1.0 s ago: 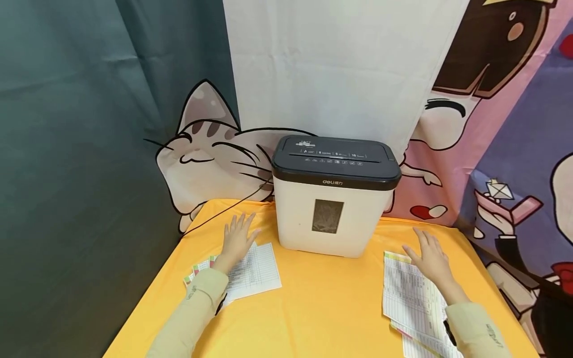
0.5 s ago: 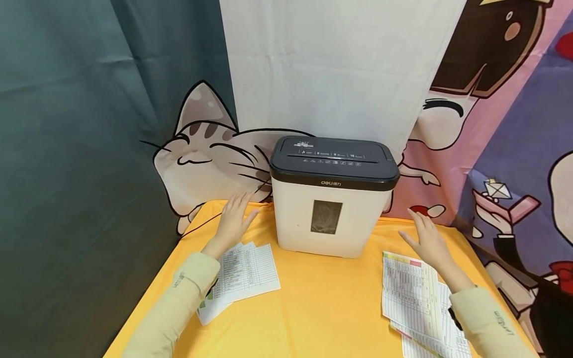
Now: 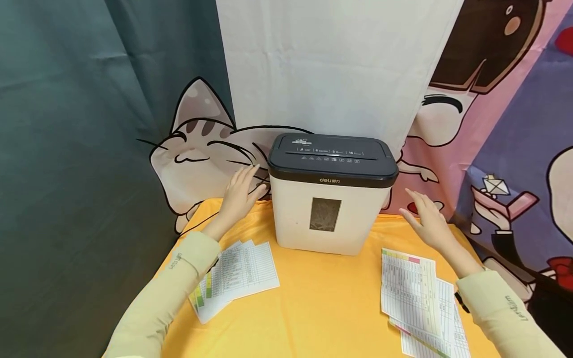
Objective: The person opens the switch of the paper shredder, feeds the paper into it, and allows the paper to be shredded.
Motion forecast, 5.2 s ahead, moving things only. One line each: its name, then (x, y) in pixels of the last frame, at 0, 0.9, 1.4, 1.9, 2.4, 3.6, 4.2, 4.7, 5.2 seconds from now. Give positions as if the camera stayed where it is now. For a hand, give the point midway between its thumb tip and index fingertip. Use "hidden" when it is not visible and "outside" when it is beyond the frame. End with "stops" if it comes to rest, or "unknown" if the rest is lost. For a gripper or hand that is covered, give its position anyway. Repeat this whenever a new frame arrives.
left hand: (260, 176) (287, 146) (303, 140) (321, 140) (319, 142) (313, 142) stops
right hand: (403, 201) (394, 169) (370, 162) (365, 153) stops

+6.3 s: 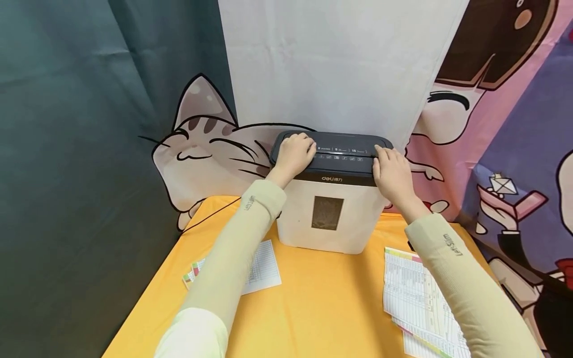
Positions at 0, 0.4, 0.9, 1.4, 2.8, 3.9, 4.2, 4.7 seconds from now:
printed paper sheet with colored header: (260, 268) (260, 268) (260, 268) (260, 268) (260, 268) (246, 267) (249, 266) (249, 263)
left hand: (315, 143) (308, 145) (288, 161) (257, 198) (214, 267) (218, 279) (214, 273) (219, 284)
right hand: (376, 151) (366, 154) (358, 174) (324, 211) (279, 259) (274, 271) (275, 275) (281, 269)

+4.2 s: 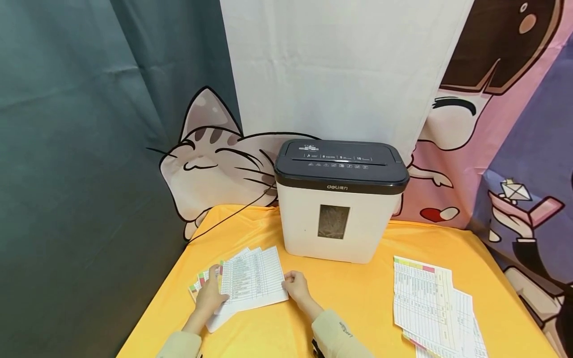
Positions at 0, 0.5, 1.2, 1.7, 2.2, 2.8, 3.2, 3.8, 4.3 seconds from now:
printed paper sheet with colored header: (252, 275) (254, 275) (267, 273) (284, 270) (302, 259) (325, 243) (334, 213) (345, 167) (350, 141)
left hand: (220, 283) (225, 294) (234, 289) (250, 279) (262, 266) (273, 243) (284, 219) (296, 180) (304, 149)
right hand: (282, 284) (287, 279) (299, 276) (318, 276) (341, 269) (367, 251) (380, 231) (391, 186) (396, 157)

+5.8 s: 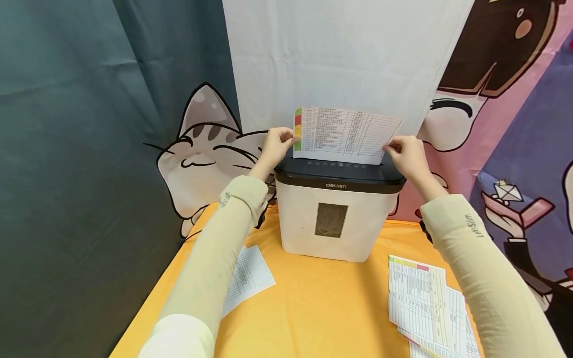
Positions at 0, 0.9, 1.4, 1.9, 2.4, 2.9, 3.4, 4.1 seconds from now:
printed paper sheet with colored header: (344, 135) (342, 138) (341, 141) (341, 144) (341, 148) (340, 155) hidden hidden
left hand: (299, 138) (298, 139) (298, 143) (297, 148) (298, 151) (299, 152) (300, 152) (291, 153)
right hand: (385, 147) (386, 143) (384, 147) (382, 152) stops

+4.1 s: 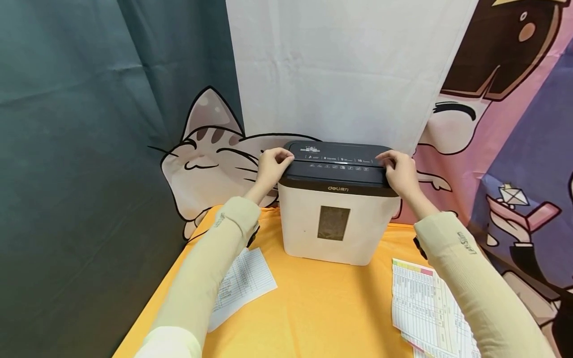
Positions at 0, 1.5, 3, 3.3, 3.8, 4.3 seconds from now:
left hand: (293, 156) (235, 226) (205, 280) (203, 282) (205, 291) (207, 292)
right hand: (383, 158) (320, 219) (278, 262) (275, 269) (271, 273) (265, 275)

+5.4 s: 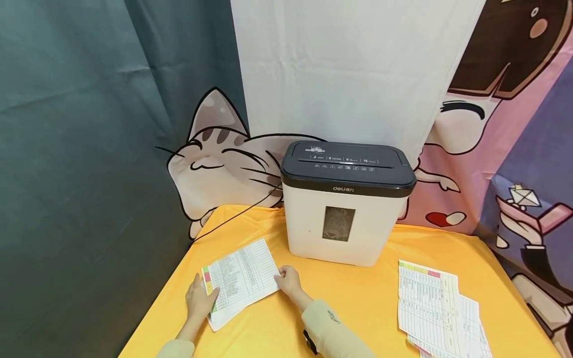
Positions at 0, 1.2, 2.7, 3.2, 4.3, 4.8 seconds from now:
printed paper sheet with colored header: (241, 275) (255, 262) (297, 265) (311, 265) (334, 253) (340, 238)
left hand: (204, 284) (226, 275) (261, 275) (269, 276) (286, 260) (289, 242)
right hand: (275, 279) (290, 265) (326, 271) (339, 272) (370, 264) (382, 254)

